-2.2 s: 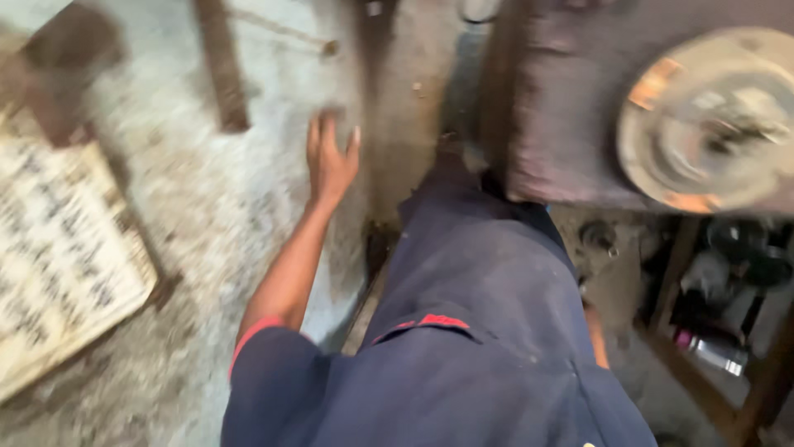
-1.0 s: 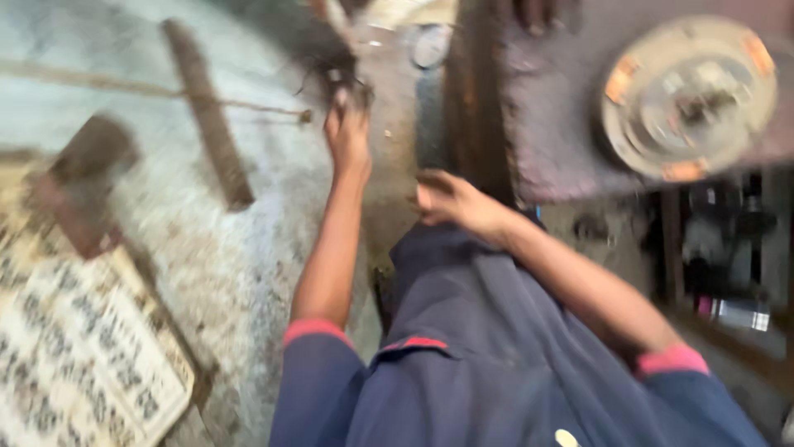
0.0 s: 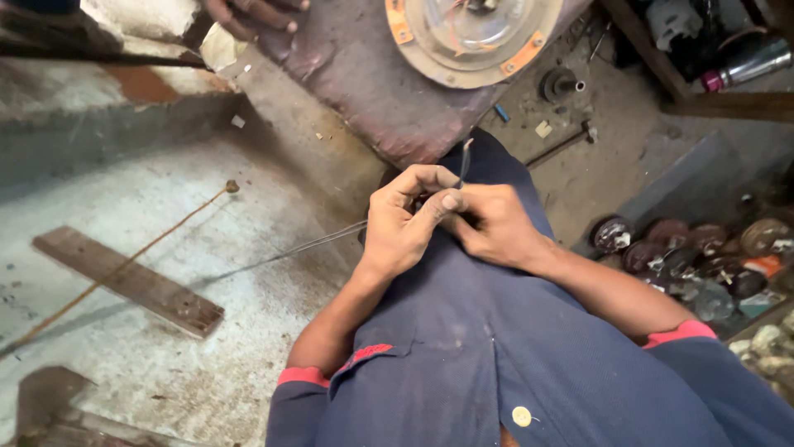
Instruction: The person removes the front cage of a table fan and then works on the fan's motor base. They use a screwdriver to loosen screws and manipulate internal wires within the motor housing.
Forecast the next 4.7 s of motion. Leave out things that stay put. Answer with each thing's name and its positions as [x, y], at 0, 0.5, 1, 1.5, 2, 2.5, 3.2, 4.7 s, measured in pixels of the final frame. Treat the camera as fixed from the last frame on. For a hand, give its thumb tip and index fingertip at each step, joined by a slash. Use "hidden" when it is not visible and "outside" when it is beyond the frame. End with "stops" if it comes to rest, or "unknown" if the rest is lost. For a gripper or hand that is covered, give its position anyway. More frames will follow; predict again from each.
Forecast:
pair of black test wires: [372, 223] [399, 165] [377, 142] [376, 137] [373, 142] [362, 161] [311, 174] [407, 128]
left hand: [454, 194]/[453, 182] [476, 137]/[468, 121] [447, 124]/[441, 118] [459, 105]/[451, 97] [460, 118]/[455, 109] [477, 104]/[463, 82] [272, 151]/[240, 136] [411, 39]/[404, 37]
right hand: [442, 215]/[449, 212] [491, 135]/[479, 123] [499, 100]/[494, 99] [497, 95]/[491, 96] [496, 93]/[491, 96] [501, 77]/[497, 80] [522, 59]/[519, 66] [496, 87]/[489, 90]

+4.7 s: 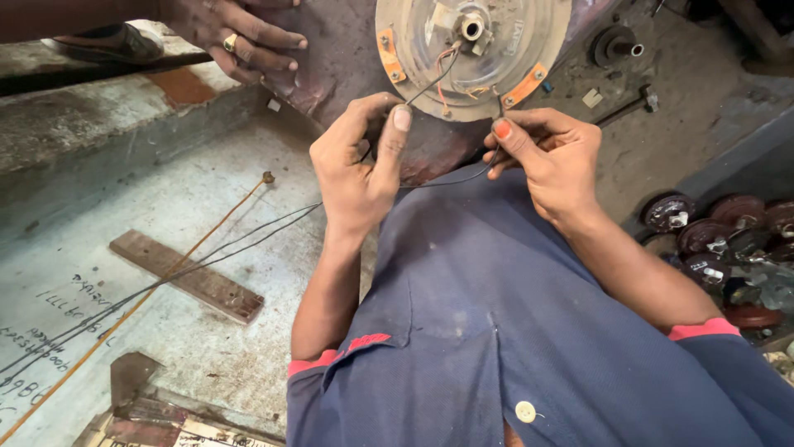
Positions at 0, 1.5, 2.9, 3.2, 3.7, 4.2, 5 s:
pair of black test wires: [403, 186] [367, 200] [365, 207] [365, 204] [345, 205] [349, 202] [343, 208]
left hand: [401, 108]/[396, 101] [419, 96]/[413, 83] [427, 97]/[420, 87] [402, 109]/[399, 104] [432, 140]/[424, 136] [440, 137]/[431, 135] [401, 151]/[393, 151]
right hand: [504, 123]/[499, 122] [496, 133]/[491, 127] [462, 142]/[460, 133] [494, 137]/[492, 133] [497, 121]/[495, 120] [496, 120]/[494, 119] [510, 117]/[510, 114]

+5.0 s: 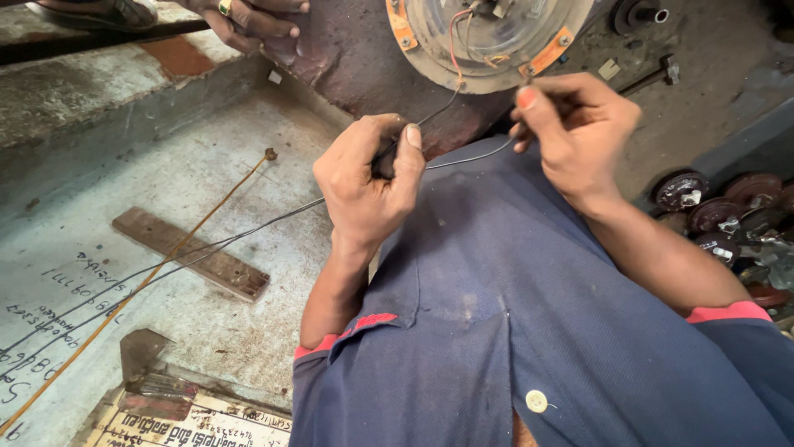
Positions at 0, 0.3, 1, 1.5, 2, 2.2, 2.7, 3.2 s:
round metal fan motor housing: [489, 25] [489, 25] [489, 25] [489, 25] [512, 16] outside outside [575, 34]
pair of black test wires: [347, 189] [343, 183] [337, 202] [265, 184] [205, 169] stops
left hand: [410, 127]/[401, 126] [406, 124]/[397, 126] [374, 165]/[365, 155] [299, 211]/[280, 205] outside outside outside [620, 11]/outside
right hand: [528, 88]/[527, 86] [541, 29]/[540, 30] [497, 106]/[501, 97] [486, 173]/[498, 172] [543, 171]/[549, 162] [610, 79]/[620, 71] outside outside

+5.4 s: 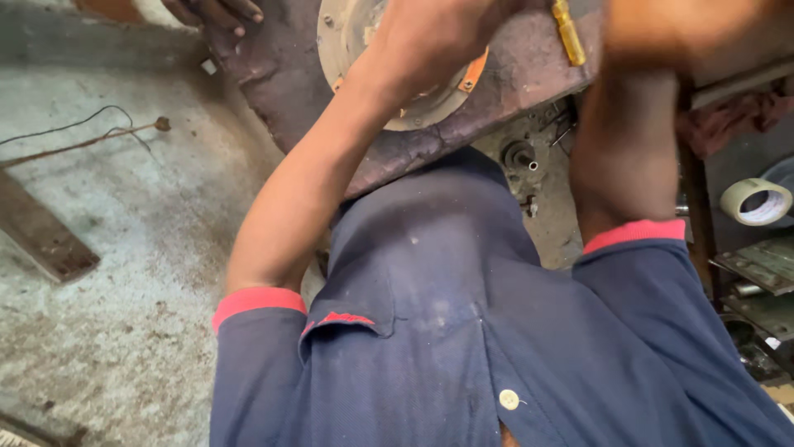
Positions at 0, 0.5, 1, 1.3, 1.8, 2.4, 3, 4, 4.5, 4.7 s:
round metal fan motor housing: [403, 62] [403, 62] [408, 44] [421, 54] [419, 45] [418, 47] [416, 44] [420, 45] [412, 30] [407, 27]

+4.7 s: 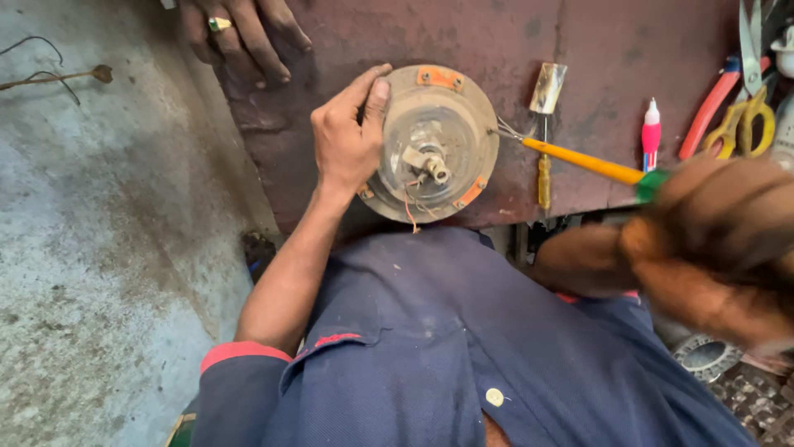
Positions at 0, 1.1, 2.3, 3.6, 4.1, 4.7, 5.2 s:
long yellow screwdriver with green handle: [620, 174] [604, 176] [606, 159] [668, 211] [714, 243] [636, 229] [586, 196]
left hand: [382, 79]/[380, 61] [529, 159]/[541, 115] [473, 126]/[491, 108] [491, 112]/[479, 97] [509, 54]/[492, 37] [385, 67]/[390, 46] [382, 70]/[386, 49]
right hand: [709, 306]/[699, 289] [557, 171]/[581, 151] [646, 158]/[663, 158] [680, 215]/[702, 203] [704, 249]/[728, 224] [720, 306]/[681, 245] [697, 294]/[644, 222]

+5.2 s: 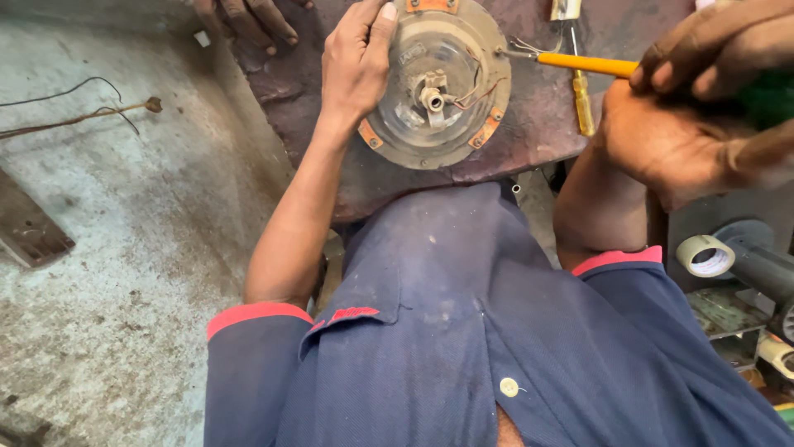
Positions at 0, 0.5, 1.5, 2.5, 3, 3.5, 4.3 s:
round metal fan motor housing: [433, 84] [431, 80] [431, 74] [429, 73] [431, 81] [438, 104] [438, 104]
long yellow screwdriver with green handle: [627, 70] [625, 61] [620, 41] outside outside outside outside
left hand: [385, 9]/outside [384, 15]/outside outside outside/[388, 8] [380, 1]/[371, 0] [556, 29]/outside [538, 34]/outside
right hand: outside/[708, 85] outside/[720, 81] [648, 136]/[748, 94] [711, 3]/[748, 9] outside outside [556, 26]/[578, 0]

